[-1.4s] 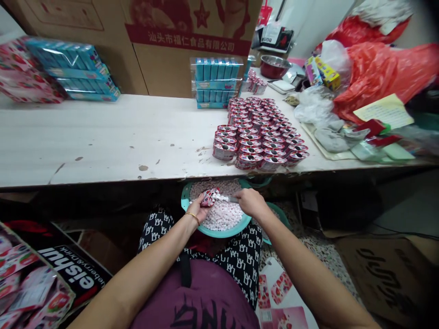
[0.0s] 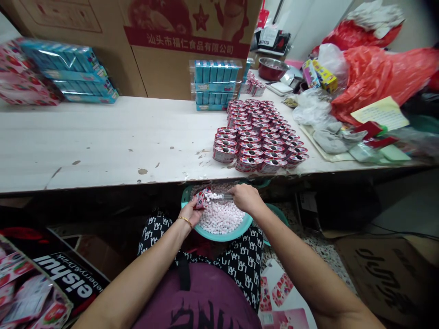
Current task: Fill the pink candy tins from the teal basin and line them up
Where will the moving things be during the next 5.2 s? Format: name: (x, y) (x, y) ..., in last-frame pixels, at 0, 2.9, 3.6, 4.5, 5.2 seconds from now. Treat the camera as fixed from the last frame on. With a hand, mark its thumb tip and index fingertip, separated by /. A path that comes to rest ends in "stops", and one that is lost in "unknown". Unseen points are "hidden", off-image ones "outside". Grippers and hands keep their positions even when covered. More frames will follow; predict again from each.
metal scoop: (219, 196) (221, 204) (231, 199) (222, 207) (221, 198)
pink candy tin: hidden (80, 243) (204, 199) (191, 200) (202, 201)
left hand: (198, 198)/(198, 196) (92, 239)/(87, 234) (200, 198)/(202, 196) (187, 201)/(189, 198) (199, 201)/(200, 198)
right hand: (237, 197)/(229, 197) (231, 209)/(227, 207) (245, 206)/(239, 204) (234, 209)/(229, 207) (240, 199)/(232, 199)

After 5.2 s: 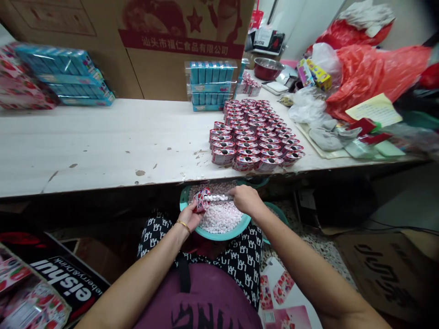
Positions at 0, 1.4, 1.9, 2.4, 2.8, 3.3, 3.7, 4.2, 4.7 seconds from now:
metal scoop: (219, 197) hidden (222, 210) (222, 203) (229, 197) (223, 200) (229, 197) (219, 205) (220, 197)
pink candy tin: hidden hidden hidden (96, 242) (201, 199) (205, 201) (205, 199) (190, 197) (203, 199)
left hand: (197, 201)/(199, 198) (65, 220)/(61, 214) (51, 290)/(43, 290) (85, 248)/(86, 240) (198, 197)/(199, 198) (208, 205)/(208, 197) (204, 204)/(203, 196) (192, 201)/(187, 194) (200, 204)/(203, 195)

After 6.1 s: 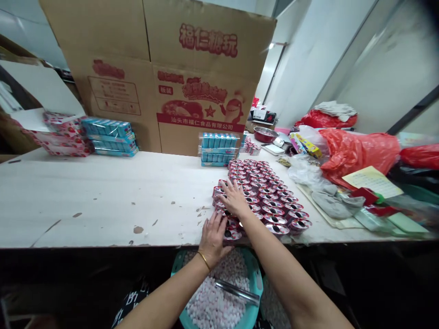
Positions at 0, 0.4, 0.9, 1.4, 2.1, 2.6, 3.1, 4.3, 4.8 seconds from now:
pink candy tin: (232, 234) (229, 225) (230, 190) stops
row of pink candy tins: (224, 203) (220, 196) (222, 175) stops
left hand: (231, 245)/(228, 219) (228, 230)/(230, 210) (227, 192)/(229, 180) (219, 171)/(211, 171) unknown
right hand: (217, 197)/(221, 183) (209, 190)/(213, 179) (211, 168)/(212, 162) (261, 181)/(263, 168) (254, 234)/(251, 231) (247, 212)/(250, 202) (247, 193)/(245, 188) (228, 168)/(226, 168) unknown

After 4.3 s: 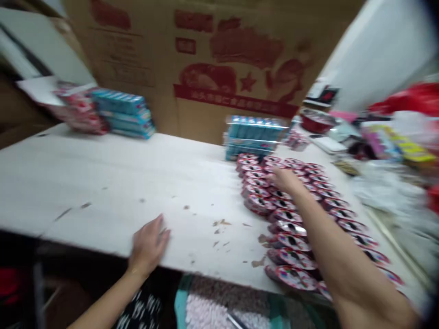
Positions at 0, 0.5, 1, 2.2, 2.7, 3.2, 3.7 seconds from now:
metal scoop: (237, 322) (237, 322) outside (235, 316) (233, 308) (238, 310) (233, 322)
pink candy tin: hidden hidden hidden (213, 326) (200, 313) (207, 322) (208, 325)
left hand: (169, 232)/(164, 218) outside outside outside/(219, 323) outside/(200, 302) outside/(214, 316) outside/(214, 319)

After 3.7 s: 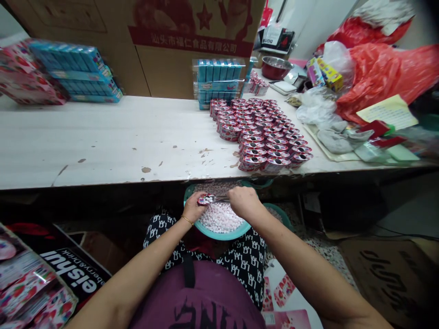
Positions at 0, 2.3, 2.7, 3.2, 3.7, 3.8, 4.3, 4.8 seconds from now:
metal scoop: (221, 198) (224, 202) (233, 195) (230, 196) (232, 192) (242, 200) (225, 197) (223, 194)
pink candy tin: (205, 200) (232, 140) stops
pink candy tin: hidden (84, 241) (203, 198) (207, 196) (211, 198) (205, 196) (195, 196) (205, 197)
left hand: (205, 205)/(208, 195) (92, 243)/(95, 229) (205, 201)/(201, 194) (204, 197)/(208, 195) (207, 199)/(211, 197) (202, 197)/(203, 194) (191, 196)/(193, 193) (202, 198)/(206, 195)
right hand: (233, 197)/(231, 200) (236, 208)/(230, 206) (249, 202)/(240, 201) (247, 199)/(238, 196) (247, 192)/(244, 194) (251, 199)/(247, 201) (238, 202)/(233, 200) (240, 195)/(235, 196)

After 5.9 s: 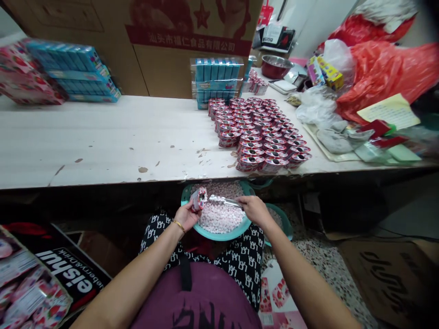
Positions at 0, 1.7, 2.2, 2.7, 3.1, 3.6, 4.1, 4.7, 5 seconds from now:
pink candy tin: (198, 199) (229, 146) stops
pink candy tin: hidden hidden hidden outside (182, 206) (204, 201) (205, 201) (197, 196) (195, 196)
right hand: (241, 204)/(233, 201) (241, 213)/(237, 209) unknown

